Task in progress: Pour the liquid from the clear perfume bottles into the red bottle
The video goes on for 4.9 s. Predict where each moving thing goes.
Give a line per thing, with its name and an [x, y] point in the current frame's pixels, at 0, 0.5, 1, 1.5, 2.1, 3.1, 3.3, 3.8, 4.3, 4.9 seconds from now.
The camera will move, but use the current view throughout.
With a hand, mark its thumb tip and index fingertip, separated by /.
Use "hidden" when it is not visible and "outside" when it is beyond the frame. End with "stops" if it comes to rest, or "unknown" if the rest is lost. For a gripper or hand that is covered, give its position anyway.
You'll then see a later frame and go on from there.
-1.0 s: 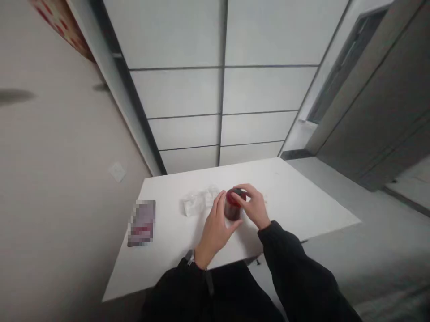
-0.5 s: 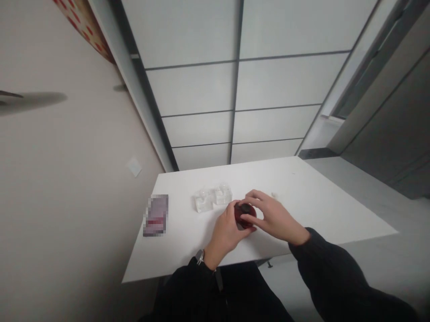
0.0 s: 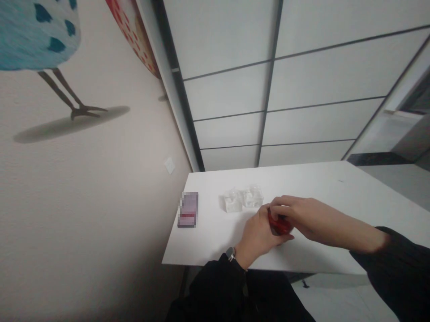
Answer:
dark red round bottle: [280, 223] [278, 222] [289, 206] [292, 208] stops
small black bottle cap: [294, 217] [307, 220] [319, 223] hidden hidden [281, 199] stops
clear square perfume bottle: [232, 202] [232, 202] [232, 202] [232, 202] [234, 205] [239, 227] [240, 228] [241, 229] [240, 227] [238, 226]
white spray pump with tube: [232, 195] [232, 195] [232, 195] [232, 195] [235, 198] [242, 219] [244, 220] [244, 219] [248, 208] [248, 208]
left hand: [294, 241]/[276, 211] [288, 235]/[276, 214] [294, 215]/[285, 191] [298, 224]/[283, 192] [239, 213]/[232, 197] [242, 238]/[237, 215] stops
right hand: [285, 219]/[274, 222] [295, 216]/[288, 226] [321, 224]/[321, 224] [284, 196]/[283, 191] [252, 219]/[248, 211] [244, 226]/[242, 203] [239, 230]/[241, 202] [243, 223]/[246, 200] [246, 214]/[240, 194] [247, 213]/[237, 197]

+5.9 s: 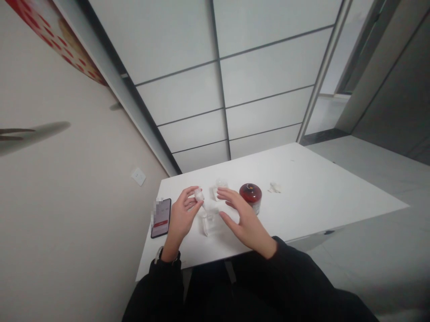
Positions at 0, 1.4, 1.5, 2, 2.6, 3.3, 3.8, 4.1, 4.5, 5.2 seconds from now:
dark red round bottle: [251, 198] [248, 203] [246, 207] stops
clear square perfume bottle: [220, 189] [220, 189] [220, 189] [220, 189] [223, 191] [228, 192] [227, 192] [227, 192] [228, 193] [231, 191]
white spray pump with tube: [219, 182] hidden hidden hidden [222, 182] [223, 183] [223, 183] [223, 181] [208, 170] [215, 187]
left hand: [203, 200]/[198, 189] [224, 189]/[224, 176] [224, 185]/[226, 179] [225, 185]/[223, 183] [224, 187]/[229, 175] [220, 189]/[229, 186] [229, 187]/[222, 184] [227, 182]/[227, 182] [214, 169]/[211, 173] [217, 181]/[214, 180]
right hand: [221, 212]/[216, 193] [242, 213]/[252, 189] [241, 216]/[248, 191] [248, 185]/[246, 175] [227, 197]/[219, 182] [233, 196]/[225, 186] [233, 196]/[223, 184] [233, 197]/[224, 185] [236, 196]/[225, 185] [240, 193]/[228, 177]

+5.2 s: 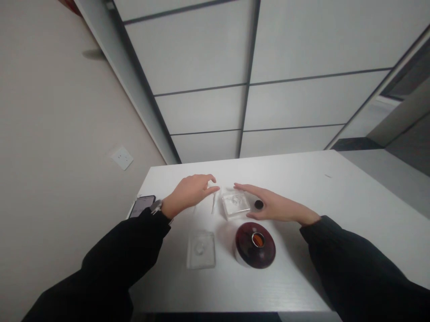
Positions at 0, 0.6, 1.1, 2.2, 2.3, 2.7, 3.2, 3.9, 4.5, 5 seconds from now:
dark red round bottle: [254, 245] [251, 250] [237, 248] [235, 250] stops
clear square perfume bottle: [202, 250] [203, 247] [197, 252] [193, 246] [193, 246] [195, 246] [196, 246] [198, 244] stops
left hand: [218, 188]/[214, 184] [206, 267]/[197, 228] [197, 272]/[190, 229] [198, 269]/[200, 215] [198, 268]/[200, 214] [199, 269]/[202, 212] [202, 269]/[207, 210] [201, 263]/[213, 210] stops
right hand: [248, 214]/[235, 185] [242, 267]/[255, 224] [230, 268]/[240, 226] [224, 271]/[256, 218] [224, 270]/[255, 218] [224, 273]/[246, 221] stops

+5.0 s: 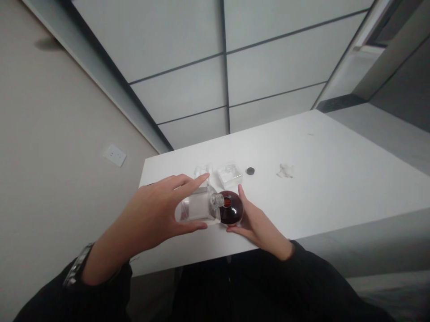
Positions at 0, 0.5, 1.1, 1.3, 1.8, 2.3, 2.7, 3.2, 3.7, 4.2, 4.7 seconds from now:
left hand: [202, 220]/[208, 177] [202, 221]/[207, 176] [204, 221]/[208, 176] [205, 222]/[209, 176] [205, 221]/[208, 170] [203, 219]/[200, 164] [203, 219]/[201, 164] [201, 219]/[203, 167] [205, 219]/[212, 177] [205, 219]/[209, 178] [201, 219]/[207, 182]

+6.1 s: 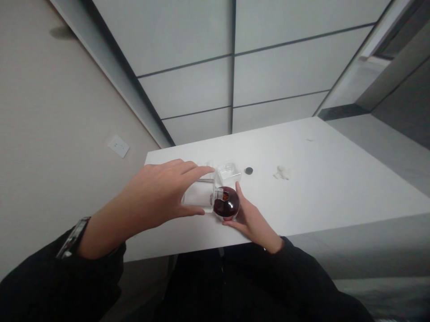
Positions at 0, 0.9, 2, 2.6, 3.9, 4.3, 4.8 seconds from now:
clear square perfume bottle: [200, 194] [200, 191] [201, 189] [201, 189] [207, 190] [209, 190] [212, 190]
left hand: [203, 206]/[210, 173] [200, 205]/[212, 172] [196, 202]/[211, 171] [197, 200]/[213, 172] [194, 202]/[219, 174] [195, 202]/[222, 175] [197, 202]/[225, 175]

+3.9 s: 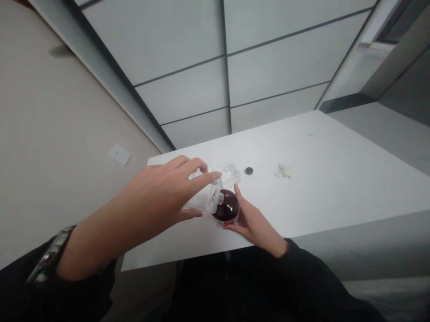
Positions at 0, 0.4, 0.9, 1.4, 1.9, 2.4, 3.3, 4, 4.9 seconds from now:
clear square perfume bottle: [204, 195] [205, 195] [208, 195] [211, 196] [215, 197] [214, 197] [204, 197] [214, 197] [226, 199]
left hand: [191, 207]/[215, 178] [193, 208]/[218, 179] [195, 208]/[220, 179] [197, 207]/[223, 181] [200, 206]/[225, 183] [198, 206]/[227, 181] [203, 210]/[216, 190] [213, 208]/[229, 186] [229, 209]/[229, 189]

